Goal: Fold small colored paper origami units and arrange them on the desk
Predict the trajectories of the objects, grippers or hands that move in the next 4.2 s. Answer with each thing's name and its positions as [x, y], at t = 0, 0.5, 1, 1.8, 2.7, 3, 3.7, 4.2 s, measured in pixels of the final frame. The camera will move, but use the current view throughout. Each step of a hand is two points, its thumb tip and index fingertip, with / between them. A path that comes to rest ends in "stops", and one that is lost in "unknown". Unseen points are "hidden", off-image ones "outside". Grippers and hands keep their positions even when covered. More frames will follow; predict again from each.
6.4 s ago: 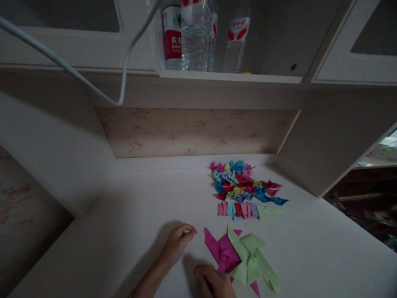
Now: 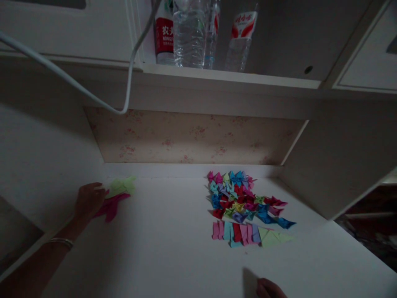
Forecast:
stack of flat folded colored paper units: [243, 234] [243, 234] [243, 234] [234, 236] [180, 262] [175, 249] [189, 246] [196, 237]

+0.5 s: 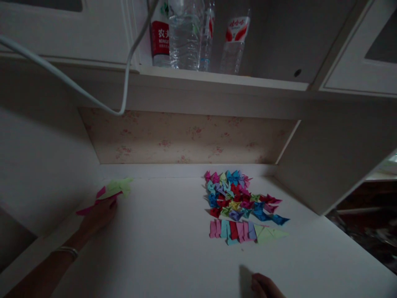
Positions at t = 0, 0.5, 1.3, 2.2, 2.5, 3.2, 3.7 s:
stack of flat folded colored paper units: [239, 232] [239, 232] [230, 234] [177, 261] [173, 249] [186, 245] [193, 236]
left hand: [117, 203]/[119, 201] [153, 216]/[155, 212] [224, 247]/[221, 237] [155, 268]/[162, 268] outside [181, 289]/[183, 284] [174, 237]/[190, 252]

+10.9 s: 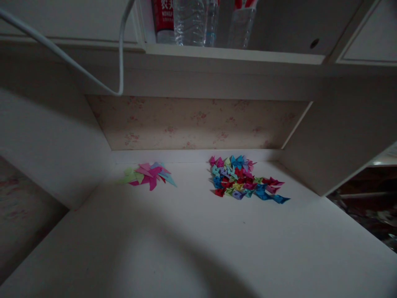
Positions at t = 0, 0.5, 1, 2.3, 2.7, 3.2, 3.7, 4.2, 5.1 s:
bunch of colored origami pieces: [246, 191] [246, 191] [246, 191] [230, 196] [218, 201] [217, 204] [212, 200] [191, 202] [179, 205]

